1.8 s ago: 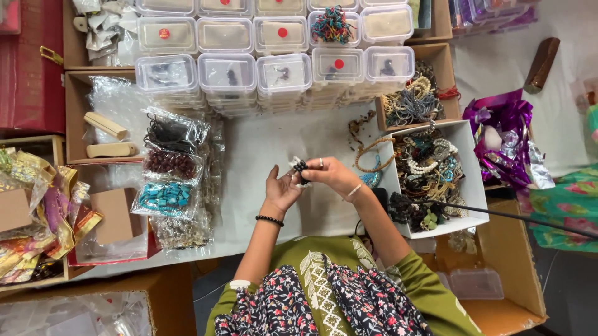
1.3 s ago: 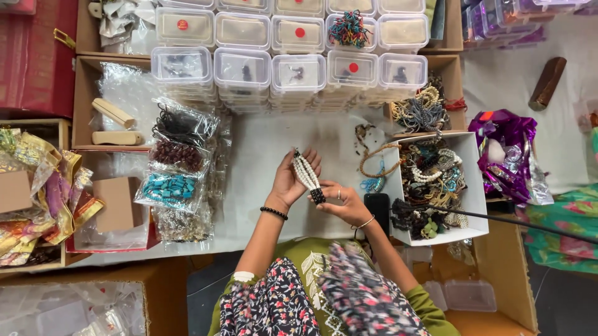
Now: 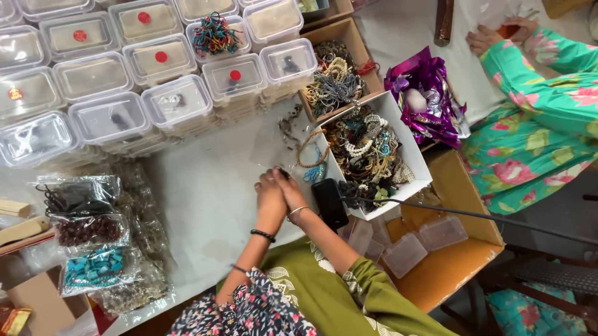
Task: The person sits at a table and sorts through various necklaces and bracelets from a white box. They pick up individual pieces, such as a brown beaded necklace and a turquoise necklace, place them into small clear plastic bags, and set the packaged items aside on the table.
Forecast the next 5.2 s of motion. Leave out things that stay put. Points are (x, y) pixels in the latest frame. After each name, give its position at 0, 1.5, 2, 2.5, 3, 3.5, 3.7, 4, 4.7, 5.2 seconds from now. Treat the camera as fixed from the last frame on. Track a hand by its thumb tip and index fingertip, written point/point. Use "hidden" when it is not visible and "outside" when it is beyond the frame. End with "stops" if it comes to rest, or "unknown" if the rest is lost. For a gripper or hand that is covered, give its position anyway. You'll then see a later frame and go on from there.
white pearl and dark bead necklace: (282, 174) (277, 208) (301, 197) (301, 197) (301, 199) (301, 198) (281, 198) (248, 198) (236, 193) (219, 189)
small clear plastic bag: (268, 152) (222, 164) (195, 177) (198, 177) (201, 187) (204, 186) (204, 192) (203, 197) (188, 206) (177, 208)
left hand: (278, 185)/(272, 174) (243, 183)/(244, 178) (234, 200)/(234, 187) (216, 196)/(211, 188) (230, 196)/(225, 198) (226, 192)/(225, 195) (234, 196)/(229, 191) (233, 194)/(230, 193) (214, 198)/(212, 192) (209, 200)/(208, 195)
right hand: (275, 172)/(269, 169) (279, 216)/(275, 205) (290, 192)/(292, 186) (291, 192)/(294, 186) (290, 192)/(294, 187) (290, 191)/(293, 186) (270, 191)/(271, 186) (243, 189)/(238, 187) (233, 186)/(231, 184) (225, 194)/(224, 181)

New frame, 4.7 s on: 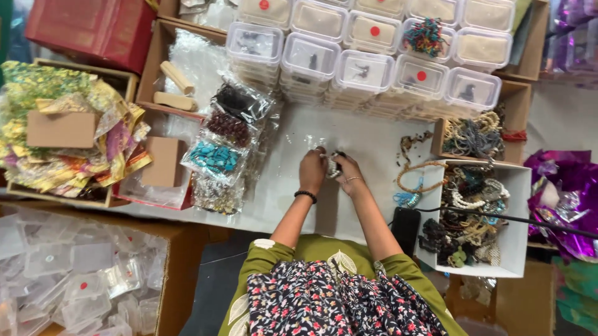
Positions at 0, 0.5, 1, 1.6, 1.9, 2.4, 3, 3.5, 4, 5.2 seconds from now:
white pearl and dark bead necklace: (334, 165) (326, 153) (319, 150) (288, 156) (297, 161) (332, 178) (358, 194) (355, 188) (350, 185) (345, 162)
small clear plastic bag: (306, 149) (300, 146) (307, 147) (288, 159) (296, 164) (330, 178) (359, 190) (353, 185) (350, 185) (343, 168)
left hand: (323, 157)/(324, 151) (321, 155)/(322, 151) (319, 151)/(316, 147) (306, 182)/(312, 191) (299, 179)/(302, 184) (318, 176)/(320, 177) (350, 194)/(358, 181) (317, 158)/(359, 167) (338, 177)/(348, 175) (320, 186)/(332, 180)
right hand: (336, 158)/(335, 156) (328, 160)/(333, 149) (328, 159)/(326, 153) (318, 143)/(303, 144) (320, 163)/(313, 161) (349, 186)/(355, 165) (382, 167)/(381, 159) (367, 189)/(366, 179) (372, 183)/(367, 181) (366, 189)/(362, 184)

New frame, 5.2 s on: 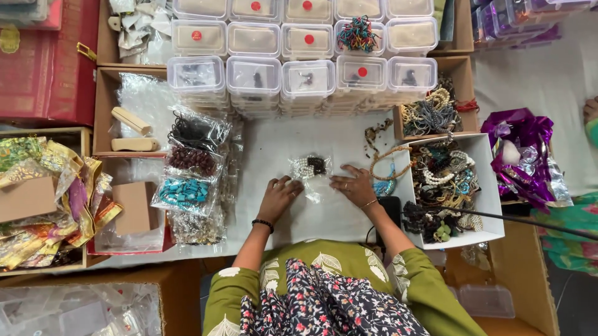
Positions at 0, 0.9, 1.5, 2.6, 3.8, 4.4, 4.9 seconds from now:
white pearl and dark bead necklace: (309, 167) (303, 168) (299, 194) (193, 117) stops
small clear plastic bag: (309, 173) (303, 168) (299, 194) (198, 118) stops
small clear plastic bag: hidden hidden hidden hidden (90, 84) (311, 172) (297, 164)
turquoise bead strand necklace: (465, 181) (465, 181) (465, 181) (465, 181) (465, 181) (465, 181) (454, 187)
left hand: (291, 196)/(301, 187) (287, 176)/(280, 172) (290, 208)/(287, 201) (160, 120)/(143, 107) (109, 100)/(98, 94) (301, 176)/(306, 173) (318, 197)/(317, 174)
right hand: (335, 187)/(331, 184) (323, 176)/(328, 156) (306, 184)/(305, 179) (277, 139)/(273, 140) (428, 161)/(424, 156) (475, 191)/(472, 186) (428, 187)/(465, 175)

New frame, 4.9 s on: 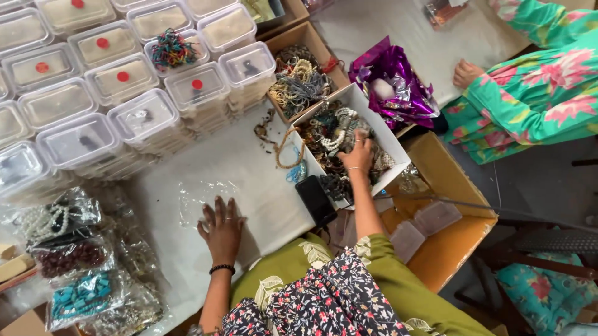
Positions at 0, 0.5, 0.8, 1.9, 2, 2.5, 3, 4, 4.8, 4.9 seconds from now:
grey beaded necklace: hidden hidden hidden hidden hidden hidden hidden (365, 85) (246, 164) (245, 166)
turquoise bead strand necklace: (355, 143) (348, 155) (346, 147) (390, 148) hidden hidden hidden hidden hidden hidden
left hand: (244, 219)/(230, 199) (242, 221)/(230, 200) (233, 218)/(230, 202) (233, 218)/(230, 205) (233, 218)/(230, 206) (233, 219)/(230, 208) (232, 218)/(229, 203) (239, 214)/(233, 201) (230, 213)/(227, 200) (231, 209)/(229, 200)
right hand: (337, 154)/(359, 128) (362, 167)/(358, 160) (365, 142)/(361, 136) (403, 141)/(411, 136) (370, 146)/(385, 131) (350, 133)/(355, 121) (388, 138)/(384, 127) (381, 84)/(389, 69) (250, 178)/(237, 153) (251, 191)/(238, 169)

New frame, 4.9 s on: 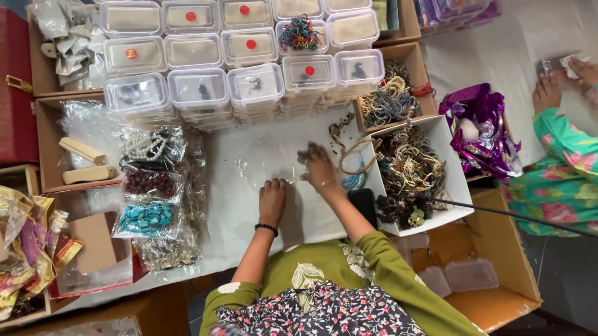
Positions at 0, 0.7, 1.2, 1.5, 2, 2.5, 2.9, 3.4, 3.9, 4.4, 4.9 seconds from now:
small clear plastic bag: (264, 168) (257, 171) (256, 176) (249, 179) (252, 174) (249, 172) (255, 163) (255, 157) (248, 161) (247, 163) (269, 170)
grey beaded necklace: (306, 156) (316, 171) (296, 181) (286, 175) (275, 172) (269, 173) (267, 165) (262, 155) (249, 158) (247, 159) (273, 171)
left hand: (279, 191)/(280, 181) (281, 182)/(281, 181) (275, 180)/(275, 175) (270, 179)/(270, 174) (265, 177)/(267, 174) (273, 182)/(272, 179) (258, 188)/(261, 192) (258, 185)/(261, 185) (256, 186)/(260, 187) (240, 189)/(242, 189) (269, 196)/(255, 172)
right hand: (303, 180)/(299, 156) (326, 159)/(314, 153) (295, 169)/(287, 171) (292, 165)/(285, 161) (284, 193)/(272, 178) (275, 208)/(264, 187) (277, 204)/(267, 181) (266, 199)/(260, 169) (274, 197)/(265, 180) (275, 165)/(274, 161) (284, 172)/(272, 161)

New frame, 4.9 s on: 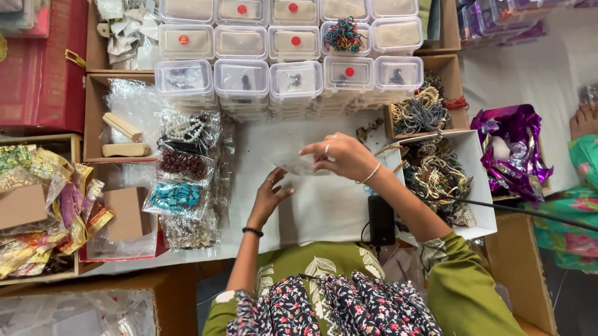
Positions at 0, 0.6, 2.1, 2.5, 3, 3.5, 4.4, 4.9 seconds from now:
small clear plastic bag: (298, 165) (318, 168) (317, 191) (319, 187) (317, 184) (271, 189) (165, 198) (176, 194)
grey beaded necklace: (301, 167) (323, 171) (317, 192) (319, 187) (318, 185) (272, 188) (165, 198) (176, 194)
left hand: (292, 191)/(281, 166) (312, 185)/(307, 162) (302, 177)/(307, 173) (285, 173)/(302, 160) (305, 196)/(302, 181) (269, 202)/(262, 185) (196, 197)/(192, 188) (172, 193)/(145, 186)
right hand: (314, 168)/(304, 155) (346, 165)/(348, 160) (339, 177)/(330, 169) (345, 180)/(342, 180) (332, 183)/(327, 162) (336, 173)/(335, 164) (334, 187)/(334, 179) (336, 186)/(336, 179)

